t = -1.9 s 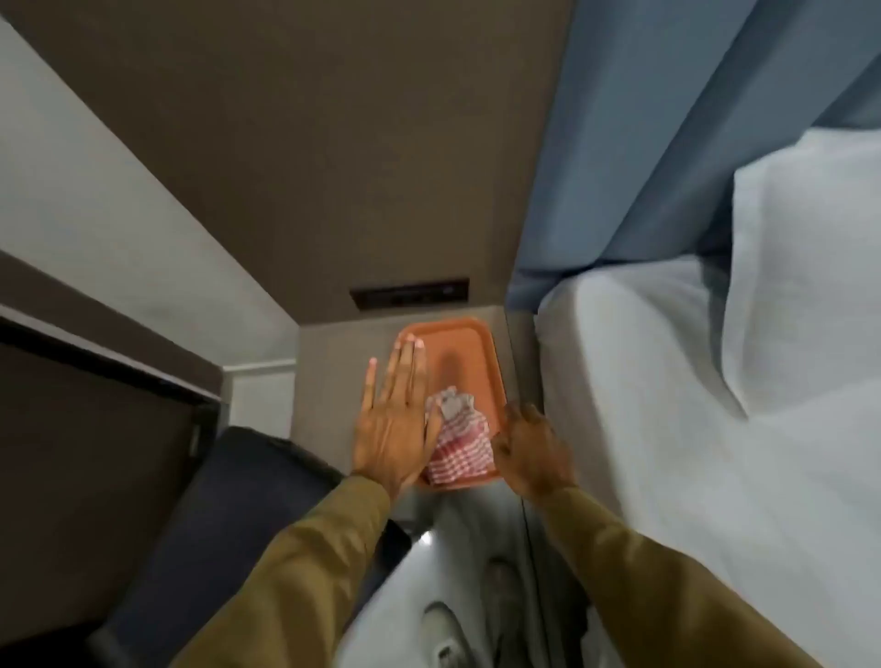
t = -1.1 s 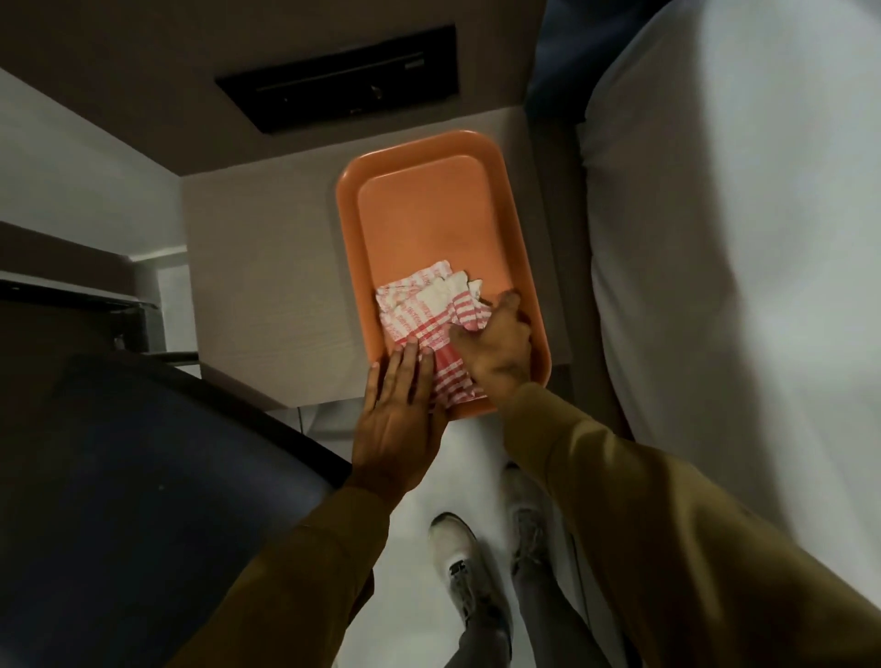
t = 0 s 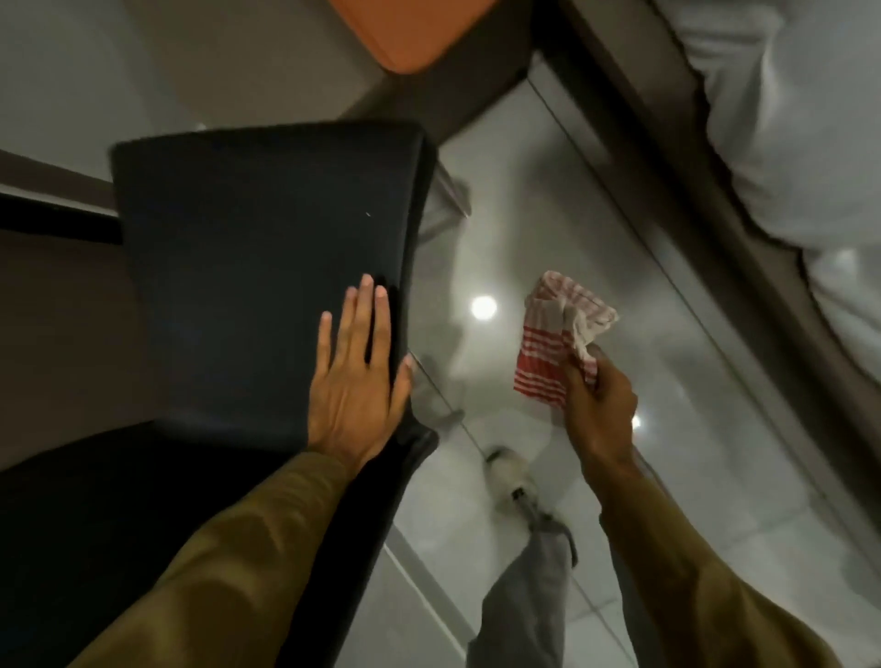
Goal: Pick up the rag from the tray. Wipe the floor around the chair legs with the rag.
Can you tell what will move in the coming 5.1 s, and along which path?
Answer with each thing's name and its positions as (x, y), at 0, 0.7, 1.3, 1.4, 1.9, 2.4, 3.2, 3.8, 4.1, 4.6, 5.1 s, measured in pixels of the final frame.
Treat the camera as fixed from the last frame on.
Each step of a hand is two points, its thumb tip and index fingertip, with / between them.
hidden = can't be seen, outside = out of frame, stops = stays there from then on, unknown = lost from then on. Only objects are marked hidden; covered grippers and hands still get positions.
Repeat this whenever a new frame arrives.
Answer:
red and white checked rag: (559, 335) (551, 434) (446, 412) (446, 408) (441, 412) (454, 407) (444, 408) (450, 407) (449, 409) (447, 419) (456, 403)
left hand: (404, 352)/(372, 288) (436, 334)/(408, 281) (438, 337)/(407, 286) (438, 337)/(405, 287) (437, 336)/(408, 286) (435, 337)/(406, 286) (436, 338)/(411, 287) (436, 341)/(413, 289) (438, 340)/(414, 289) (432, 341)/(410, 291) (430, 339)/(409, 288)
right hand: (568, 359)/(563, 343) (543, 463)/(545, 446) (449, 438)/(432, 429) (449, 431)/(437, 423) (442, 447)/(433, 427) (456, 421)/(446, 413) (457, 434)/(437, 427) (455, 420)/(442, 414) (446, 442)/(439, 427) (450, 440)/(436, 433) (463, 406)/(456, 406)

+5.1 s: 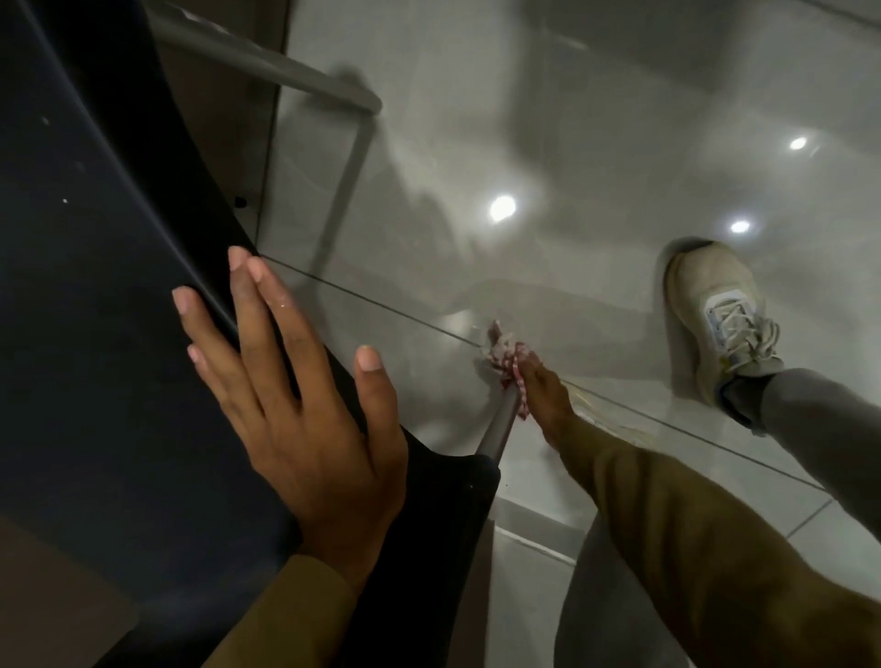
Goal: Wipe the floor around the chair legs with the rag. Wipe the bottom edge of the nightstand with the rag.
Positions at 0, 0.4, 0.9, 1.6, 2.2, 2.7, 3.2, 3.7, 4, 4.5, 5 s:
red and white checked rag: (508, 361) (482, 420) (502, 363) (509, 362) (506, 362) (490, 427) (535, 176) outside (218, 35) outside (283, 40)
left hand: (348, 347)/(247, 280) (352, 342)/(251, 273) (349, 342)/(251, 278) (350, 350)/(254, 281) (347, 354)/(251, 285) (358, 345)/(264, 268) outside outside outside outside outside
right hand: (519, 358)/(513, 360) (504, 466)/(483, 441) (518, 365)/(511, 359) (521, 364)/(511, 364) (525, 371)/(512, 368) (509, 455)/(487, 443) (558, 150)/(532, 155) outside (238, 32)/(229, 46) (173, 7)/(148, 9) (292, 33)/(300, 65)

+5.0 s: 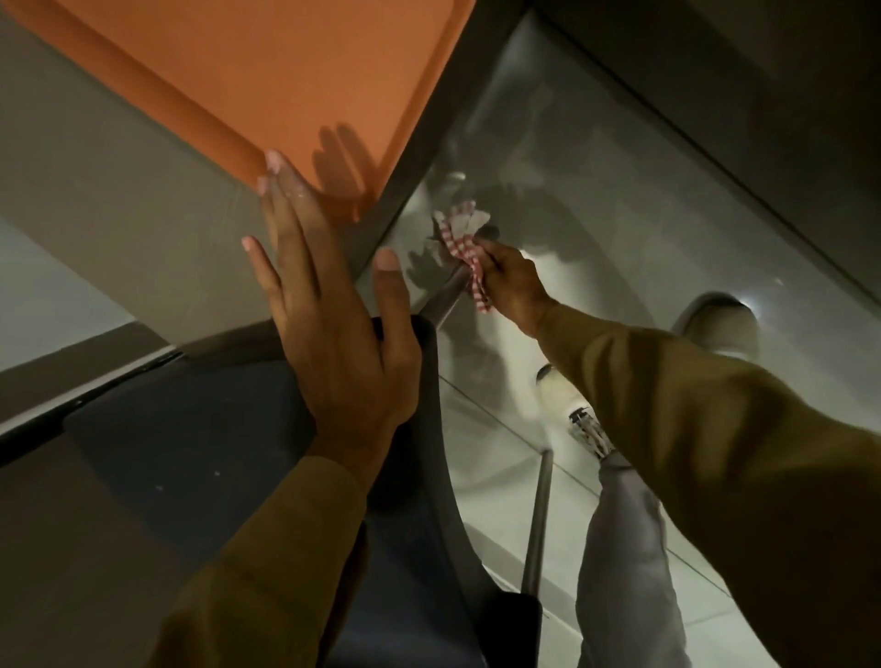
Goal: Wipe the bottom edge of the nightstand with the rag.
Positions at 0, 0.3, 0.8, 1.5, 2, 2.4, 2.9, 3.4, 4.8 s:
red and white checked rag: (464, 244) (432, 298) (470, 240) (468, 238) (438, 266) (481, 227) (457, 249) (421, 284) (417, 291)
left hand: (368, 247)/(274, 184) (372, 246)/(279, 179) (374, 251)/(282, 176) (371, 252)/(288, 179) (374, 250)/(292, 174) (371, 256)/(304, 176) (374, 254)/(306, 177) (372, 250)/(309, 176) (353, 256)/(301, 182)
right hand: (477, 253)/(467, 256) (445, 335)/(421, 299) (478, 246)/(466, 239) (476, 249)/(465, 241) (453, 316)/(435, 284) (484, 236)/(473, 226) (472, 296)/(466, 267) (448, 331)/(426, 301) (433, 356)/(417, 303)

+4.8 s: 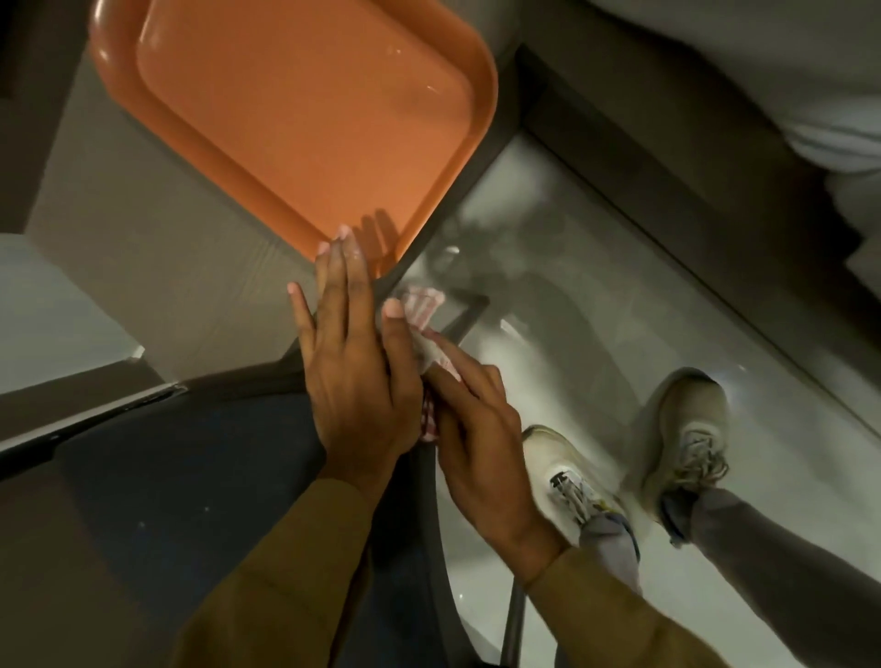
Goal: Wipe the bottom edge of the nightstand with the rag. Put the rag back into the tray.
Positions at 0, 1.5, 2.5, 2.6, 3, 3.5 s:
red and white checked rag: (424, 337) (376, 153) (323, 111) (334, 118) (335, 105) (329, 124)
left hand: (378, 302)/(340, 242) (307, 205)/(302, 184) (350, 187)/(270, 124) (365, 185)/(280, 135) (352, 159)/(285, 131) (347, 171)/(252, 124)
right hand: (434, 395)/(424, 348) (409, 41)/(357, 1) (388, 136)/(324, 59) (406, 141)/(352, 68) (370, 98)/(358, 13) (379, 178)/(314, 85)

